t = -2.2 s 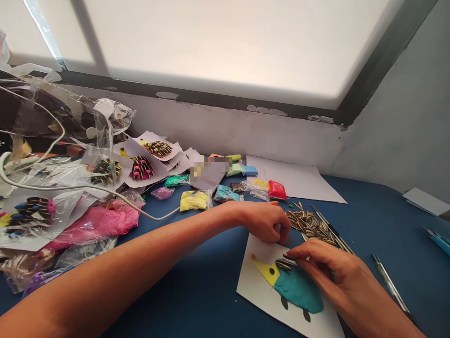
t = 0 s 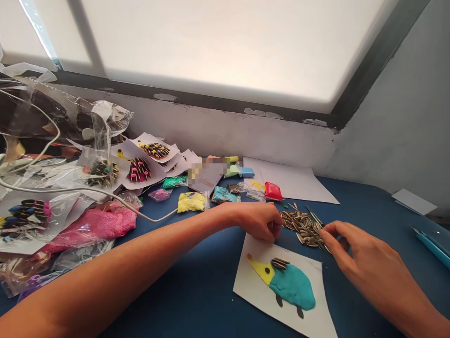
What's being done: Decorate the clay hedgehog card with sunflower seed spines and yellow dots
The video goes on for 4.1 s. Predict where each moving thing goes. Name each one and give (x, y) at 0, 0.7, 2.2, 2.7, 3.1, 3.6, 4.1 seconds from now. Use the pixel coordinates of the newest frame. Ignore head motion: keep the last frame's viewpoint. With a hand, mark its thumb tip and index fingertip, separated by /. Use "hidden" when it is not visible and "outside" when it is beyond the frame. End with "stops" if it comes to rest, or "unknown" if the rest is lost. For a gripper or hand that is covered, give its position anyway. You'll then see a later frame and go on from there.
striped sunflower seed: hidden hidden hidden hidden (305, 234) (307, 245) (294, 260)
left hand: (268, 240)/(273, 242) (271, 217)/(275, 217) (278, 219)/(278, 225) (275, 218)/(277, 221) (278, 219)/(278, 224) (285, 235)/(288, 238) (276, 244)/(283, 248)
right hand: (322, 231)/(321, 243) (306, 238)/(298, 241) (313, 235)/(306, 236) (307, 233)/(298, 232) (311, 234)/(303, 238) (314, 245)/(306, 248) (301, 258)/(293, 267)

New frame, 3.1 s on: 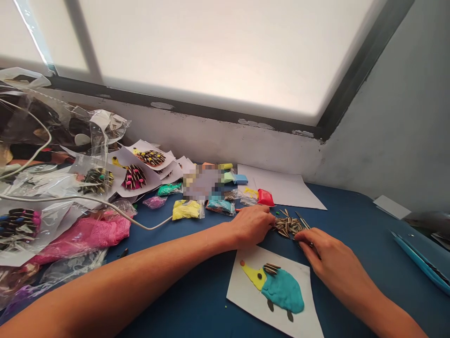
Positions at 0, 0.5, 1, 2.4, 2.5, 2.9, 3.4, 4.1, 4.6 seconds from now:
striped sunflower seed: (294, 238) (296, 249) (284, 263) (275, 265) (276, 264) (280, 267) stops
striped sunflower seed: hidden hidden hidden hidden hidden hidden (302, 247) (297, 261) (290, 265)
left hand: (270, 225)/(269, 229) (275, 240)/(278, 243) (267, 249)/(273, 252) (265, 247)/(273, 253) (265, 247)/(273, 253) (265, 248)/(273, 251) (268, 243)/(277, 242) (271, 247)/(277, 244) (265, 251)/(273, 254)
right hand: (300, 238)/(293, 242) (302, 249)/(294, 251) (290, 261)/(282, 270) (282, 263)/(275, 277) (281, 263)/(275, 277) (304, 247)/(302, 249) (306, 248)/(304, 254) (301, 260)/(298, 269) (295, 263)/(289, 272)

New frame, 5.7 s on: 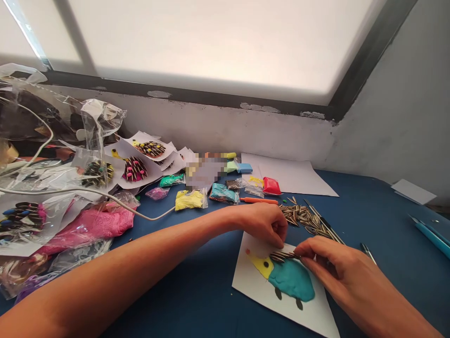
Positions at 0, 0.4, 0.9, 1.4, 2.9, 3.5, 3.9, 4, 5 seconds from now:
left hand: (282, 248)/(279, 246) (279, 246)/(278, 246) (279, 247)/(278, 246) (280, 246)/(279, 246) (281, 247)/(279, 247) (280, 244)/(278, 244) (319, 209)/(305, 217) (330, 183)/(321, 210) (273, 230)/(274, 229)
right hand: (299, 254)/(295, 264) (298, 255)/(293, 264) (296, 253)/(292, 268) (301, 254)/(286, 252) (303, 255)/(287, 252) (309, 242)/(309, 247) (313, 225)/(319, 241) (302, 213)/(290, 219) (323, 214)/(331, 233)

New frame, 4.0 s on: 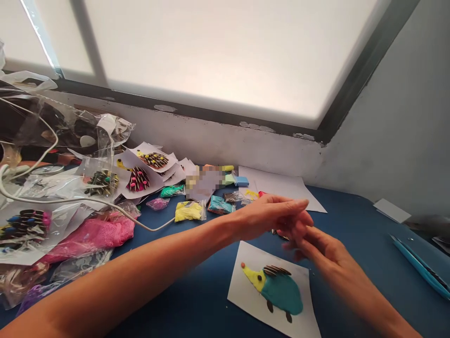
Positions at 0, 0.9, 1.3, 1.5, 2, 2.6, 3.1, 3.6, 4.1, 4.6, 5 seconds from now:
white card with clay hedgehog: (273, 290) (273, 290) (273, 290) (273, 290) (273, 290) (273, 293) (269, 278) stops
striped sunflower seed: hidden hidden hidden hidden hidden hidden hidden (291, 235) (298, 257) (284, 264) (280, 263)
left hand: (313, 205)/(306, 227) (266, 243)/(266, 242) (262, 249)/(261, 249) (259, 249)/(259, 249) (261, 256)/(261, 254) (259, 251)/(258, 255) (259, 242)/(259, 247) (260, 240)/(269, 248) (266, 248)/(268, 249) (266, 248)/(269, 252) (256, 240)/(269, 253)
right hand: (291, 230)/(281, 234) (310, 229)/(317, 248) (314, 238)/(319, 246) (312, 236)/(326, 255) (295, 238)/(288, 238) (299, 236)/(298, 243) (287, 240)/(281, 247) (294, 235)/(292, 243) (300, 257)/(298, 265) (291, 265)/(286, 270) (288, 266)/(284, 270)

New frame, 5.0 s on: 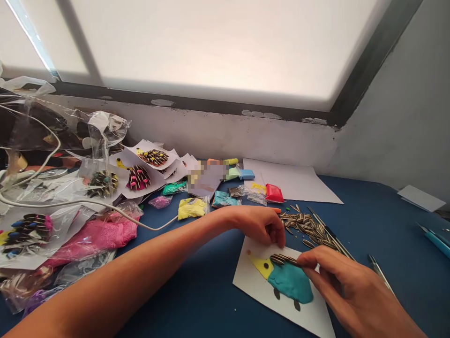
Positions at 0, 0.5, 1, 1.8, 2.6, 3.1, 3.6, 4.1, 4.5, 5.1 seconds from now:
striped sunflower seed: (293, 262) (294, 263) (282, 267) (280, 263) (282, 266) (282, 266) (282, 266) hidden hidden hidden
striped sunflower seed: hidden hidden hidden hidden hidden (306, 242) (319, 245) (287, 272) (283, 268) hidden
left hand: (265, 237)/(281, 252) (269, 239)/(281, 251) (267, 238)/(281, 252) (266, 240)/(280, 250) (267, 241)/(280, 250) (271, 245)/(276, 246) (273, 239)/(274, 243) (268, 239)/(278, 243) (263, 239)/(278, 248) (263, 240)/(278, 249)
right hand: (303, 266)/(298, 271) (304, 270)/(300, 272) (291, 275)/(283, 278) (288, 274)/(281, 276) (312, 255)/(308, 253) (309, 240)/(308, 247) (322, 252)/(321, 252) (298, 277)/(289, 277) (296, 276)/(285, 273) unknown

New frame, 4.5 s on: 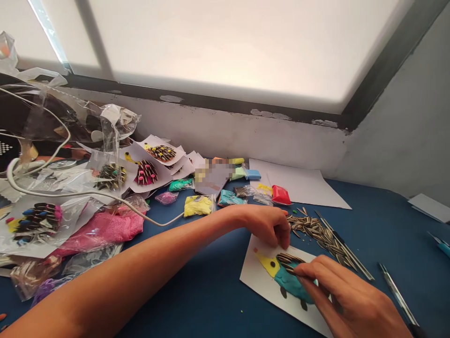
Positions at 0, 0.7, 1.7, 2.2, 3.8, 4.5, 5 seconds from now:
striped sunflower seed: hidden hidden hidden (293, 229) (289, 271) stops
left hand: (270, 240)/(285, 251) (270, 241)/(285, 251) (270, 240)/(285, 251) (270, 242)/(289, 243) (270, 241)/(286, 246) stops

